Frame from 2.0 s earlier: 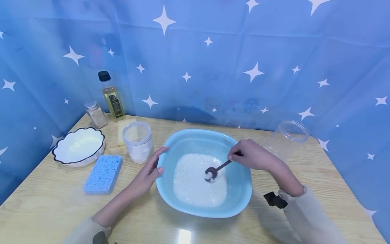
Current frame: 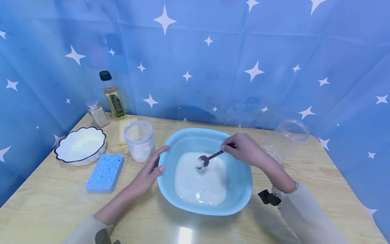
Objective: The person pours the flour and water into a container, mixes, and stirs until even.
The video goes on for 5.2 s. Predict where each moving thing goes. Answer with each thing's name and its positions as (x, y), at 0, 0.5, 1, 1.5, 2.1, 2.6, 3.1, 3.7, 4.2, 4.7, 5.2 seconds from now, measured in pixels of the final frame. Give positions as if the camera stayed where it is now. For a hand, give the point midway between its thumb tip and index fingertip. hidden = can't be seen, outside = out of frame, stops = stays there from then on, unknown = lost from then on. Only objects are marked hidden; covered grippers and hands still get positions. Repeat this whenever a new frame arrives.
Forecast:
dark brown spoon: (214, 156) (207, 164) (208, 153) (209, 157) (193, 176) (206, 170) (201, 181) (197, 168) (208, 159) (200, 165) (200, 162)
right hand: (226, 151) (221, 157) (219, 148) (223, 156) (208, 170) (221, 169) (220, 181) (216, 174) (223, 167) (213, 165) (213, 162)

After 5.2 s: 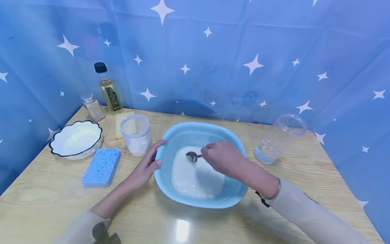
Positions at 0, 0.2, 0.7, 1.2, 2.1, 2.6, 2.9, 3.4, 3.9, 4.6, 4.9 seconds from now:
dark brown spoon: (198, 157) (194, 159) (192, 164) (221, 156) (231, 152) (229, 157) (211, 177) (207, 163) (204, 169) (189, 167) (213, 158)
right hand: (211, 157) (207, 158) (203, 162) (230, 154) (241, 146) (237, 152) (223, 166) (220, 156) (218, 163) (203, 163) (225, 155)

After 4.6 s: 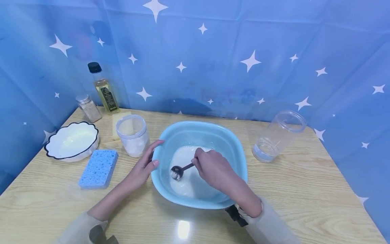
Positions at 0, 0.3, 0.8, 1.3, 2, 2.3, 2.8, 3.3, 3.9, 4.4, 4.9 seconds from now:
dark brown spoon: (186, 167) (210, 158) (195, 155) (204, 154) (203, 165) (199, 171) (209, 170) (229, 163) (234, 161) (213, 168) (197, 171)
right hand: (200, 163) (222, 154) (209, 149) (217, 151) (216, 157) (213, 161) (223, 159) (239, 154) (242, 153) (223, 157) (210, 161)

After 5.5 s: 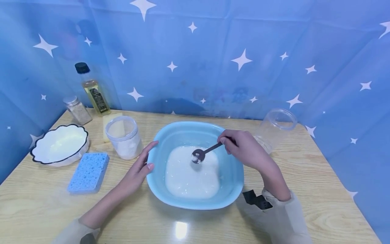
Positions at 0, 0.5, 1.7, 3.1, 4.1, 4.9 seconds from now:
dark brown spoon: (210, 150) (200, 157) (204, 145) (203, 150) (215, 161) (212, 155)
right hand: (223, 143) (208, 151) (223, 144) (224, 151) (229, 162) (221, 155)

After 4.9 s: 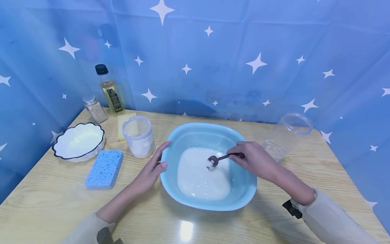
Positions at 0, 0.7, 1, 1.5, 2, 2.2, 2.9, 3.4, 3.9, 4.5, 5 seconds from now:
dark brown spoon: (224, 157) (202, 152) (228, 150) (217, 181) (208, 152) (227, 152) (206, 178) (230, 163) (219, 164) (227, 164) (211, 178)
right hand: (233, 157) (211, 152) (235, 151) (227, 178) (218, 153) (234, 153) (218, 177) (239, 166) (230, 169) (238, 166) (221, 178)

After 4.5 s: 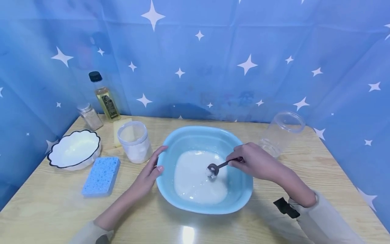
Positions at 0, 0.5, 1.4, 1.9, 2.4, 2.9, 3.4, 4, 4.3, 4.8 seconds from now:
dark brown spoon: (223, 165) (207, 179) (229, 157) (224, 176) (219, 152) (190, 158) (208, 181) (221, 147) (197, 155) (228, 164)
right hand: (233, 165) (217, 178) (237, 158) (234, 171) (226, 152) (197, 159) (216, 179) (228, 149) (205, 157) (234, 162)

